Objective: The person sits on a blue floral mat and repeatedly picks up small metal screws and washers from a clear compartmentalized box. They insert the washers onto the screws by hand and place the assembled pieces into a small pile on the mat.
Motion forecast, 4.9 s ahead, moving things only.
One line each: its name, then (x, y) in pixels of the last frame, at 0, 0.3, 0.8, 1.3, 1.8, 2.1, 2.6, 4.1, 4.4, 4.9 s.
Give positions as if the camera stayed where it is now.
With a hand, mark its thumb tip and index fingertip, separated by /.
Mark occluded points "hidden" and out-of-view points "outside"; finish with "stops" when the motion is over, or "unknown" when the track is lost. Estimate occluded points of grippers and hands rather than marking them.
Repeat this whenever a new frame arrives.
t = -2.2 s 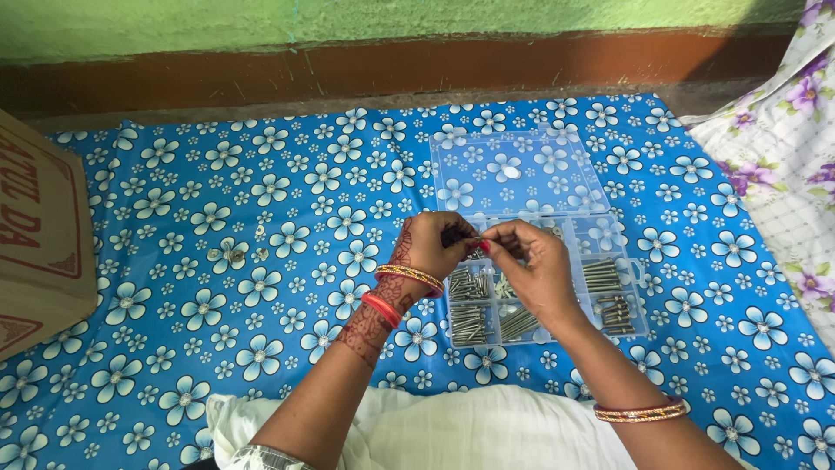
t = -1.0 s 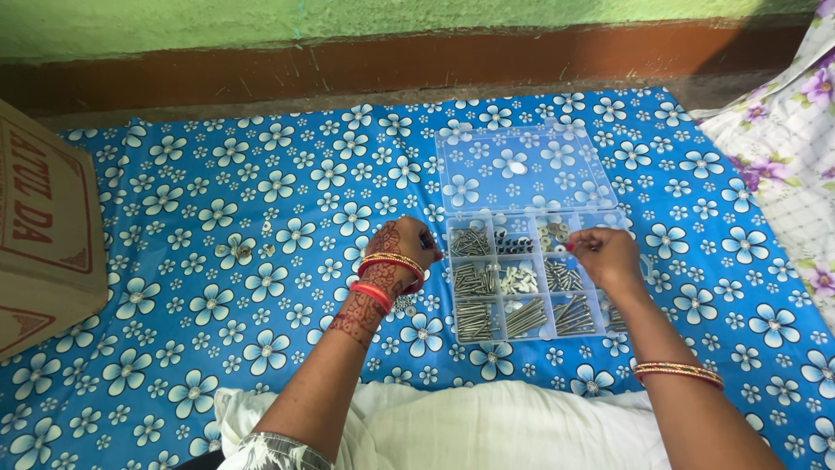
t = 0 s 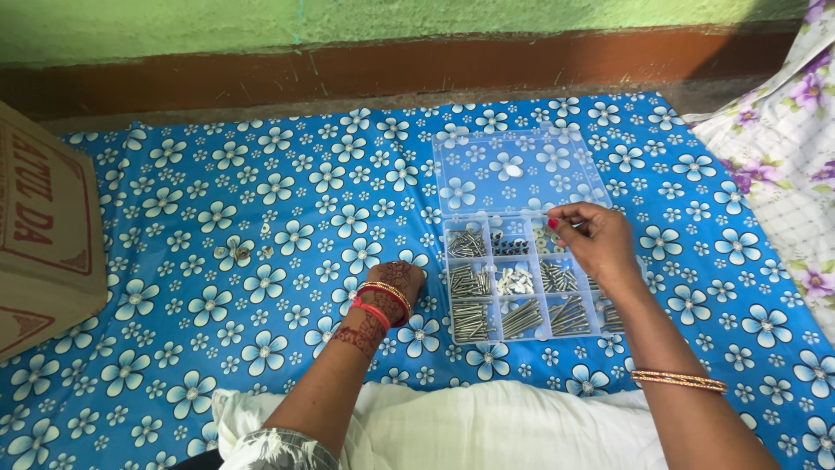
small metal washer: hidden hidden (473, 238) (478, 239) (480, 241) (480, 240) (543, 226) hidden hidden hidden
left hand: (406, 303)/(412, 293) (406, 305)/(412, 297) (469, 238)/(468, 231) (473, 242)/(470, 240) (475, 240)/(475, 234) (474, 241)/(471, 234) (467, 237)/(469, 230) (389, 323)/(377, 295) (382, 358)/(383, 332) (365, 368)/(367, 340)
right hand: (555, 225)/(551, 216) (543, 229)/(538, 220) (482, 247)/(474, 237) (488, 242)/(483, 235) (488, 243)/(482, 238) (489, 245)/(483, 240) (548, 230)/(546, 225) (536, 229)/(528, 217) stops

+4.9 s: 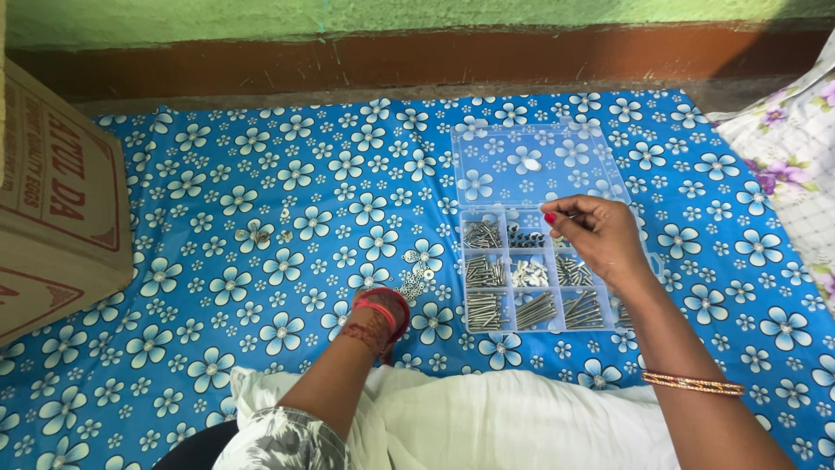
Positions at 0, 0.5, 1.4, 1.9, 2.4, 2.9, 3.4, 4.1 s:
small metal washer: (428, 274) (428, 274) (471, 245) (500, 227) (500, 225) (499, 228) (577, 229) hidden
left hand: (378, 354)/(381, 327) (413, 278)/(408, 269) (431, 271)/(428, 265) (497, 228)/(491, 221) (494, 229)/(490, 224) (494, 227)/(492, 221) (475, 228)/(471, 221) (378, 282)/(366, 266)
right hand: (553, 221)/(545, 209) (548, 225)/(541, 213) (532, 234)/(526, 224) (509, 227)/(501, 218) (510, 229)/(504, 220) (508, 230)/(503, 225) (579, 231)/(581, 227) (509, 257)/(501, 242)

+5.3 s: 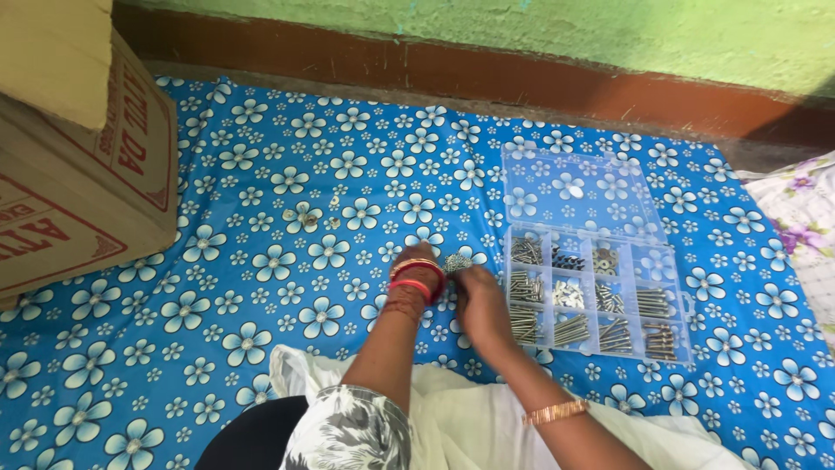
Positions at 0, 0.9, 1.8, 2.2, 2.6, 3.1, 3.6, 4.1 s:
left hand: (432, 268)/(426, 259) (430, 253)/(425, 250) (442, 267)/(430, 254) (444, 270)/(433, 256) (439, 268)/(428, 258) (446, 270)/(434, 260) (456, 263)/(442, 251) (442, 258)/(440, 256)
right hand: (462, 290)/(448, 277) (432, 275)/(471, 236) (465, 272)/(456, 258) (464, 260)/(464, 262) (467, 253)/(465, 248) (704, 250)/(699, 248) (659, 270)/(654, 263) (654, 269)/(649, 261)

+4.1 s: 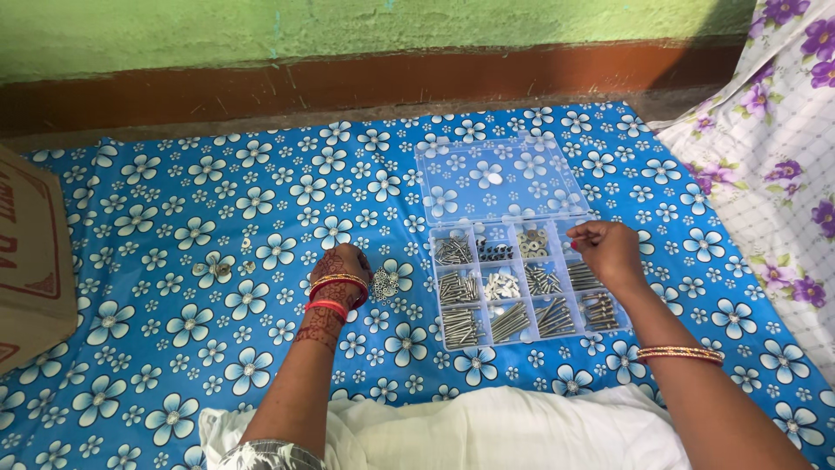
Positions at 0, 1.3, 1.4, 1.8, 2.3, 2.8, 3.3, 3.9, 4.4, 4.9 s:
tiny metal washer: hidden (470, 242) (470, 242) (472, 235) (469, 233) (570, 234) hidden hidden hidden hidden
left hand: (365, 273)/(364, 271) (469, 242)/(453, 198) (467, 242)/(454, 196) (464, 235)/(447, 202) (459, 234)/(450, 211) (414, 251)/(405, 244) (373, 263)/(374, 263) (376, 263)/(376, 263) (376, 268)/(368, 265) (441, 234)/(432, 217)
right hand: (576, 241)/(570, 235) (477, 243)/(472, 233) (478, 244)/(475, 236) (481, 238)/(479, 231) (477, 238)/(472, 230) (571, 234)/(572, 232) (557, 209)/(554, 202) (518, 217)/(515, 208) (506, 224)/(503, 216) (478, 240)/(471, 226)

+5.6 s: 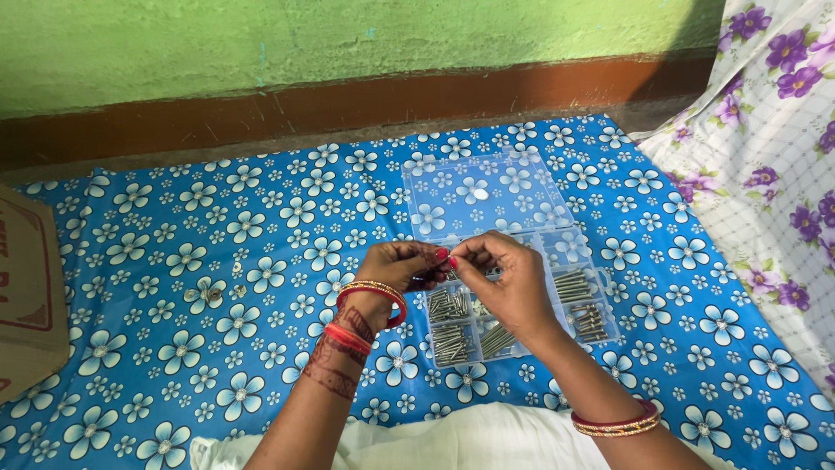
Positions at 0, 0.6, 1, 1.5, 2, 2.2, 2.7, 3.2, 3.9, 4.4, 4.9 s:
tiny metal washer: (447, 257) (448, 257) (450, 258) (527, 244) hidden hidden hidden hidden hidden hidden hidden
tiny metal washer: hidden hidden hidden hidden hidden hidden hidden (448, 269) (451, 257) (450, 259) (554, 239)
left hand: (435, 254)/(441, 254) (438, 258)/(438, 262) (438, 258)/(439, 261) (425, 259)/(419, 263) (365, 282)/(365, 281) (367, 288)/(367, 279) (384, 281)/(379, 278) (447, 268)/(441, 241) (441, 257)/(448, 261) (439, 257)/(440, 261) (417, 267)/(410, 267)
right hand: (458, 263)/(456, 254) (456, 263)/(450, 252) (457, 264)/(453, 255) (529, 246)/(535, 244) (566, 241)/(571, 241) (553, 236)/(556, 233) (497, 252)/(498, 246) (457, 272)/(452, 263) (461, 264)/(458, 254) (458, 266)/(454, 256) (552, 242)/(558, 238)

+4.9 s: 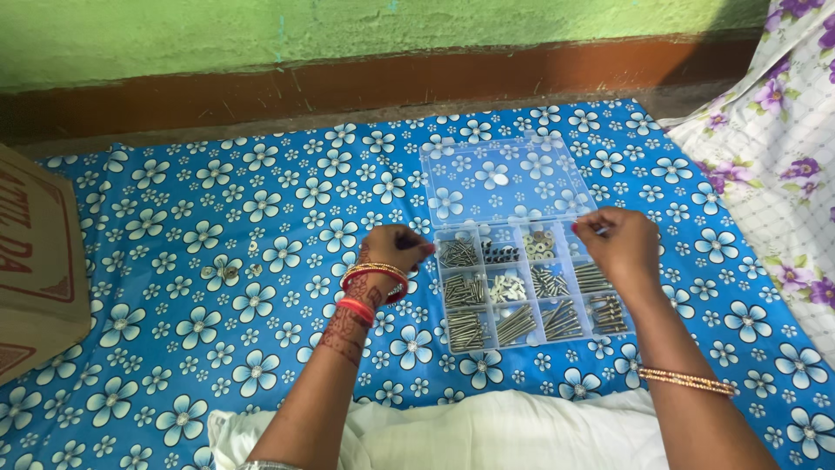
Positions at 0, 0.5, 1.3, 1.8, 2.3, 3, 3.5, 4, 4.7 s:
left hand: (434, 249)/(426, 249) (385, 276)/(385, 272) (370, 276)/(365, 274) (379, 278)/(364, 270) (449, 235)/(441, 216) (457, 241)/(464, 239) (452, 238)/(458, 239) stops
right hand: (573, 228)/(578, 224) (588, 222)/(591, 220) (526, 228)/(528, 224) (517, 232)/(519, 228) (475, 248)/(467, 232) (479, 240)/(475, 232) (478, 244)/(473, 233) stops

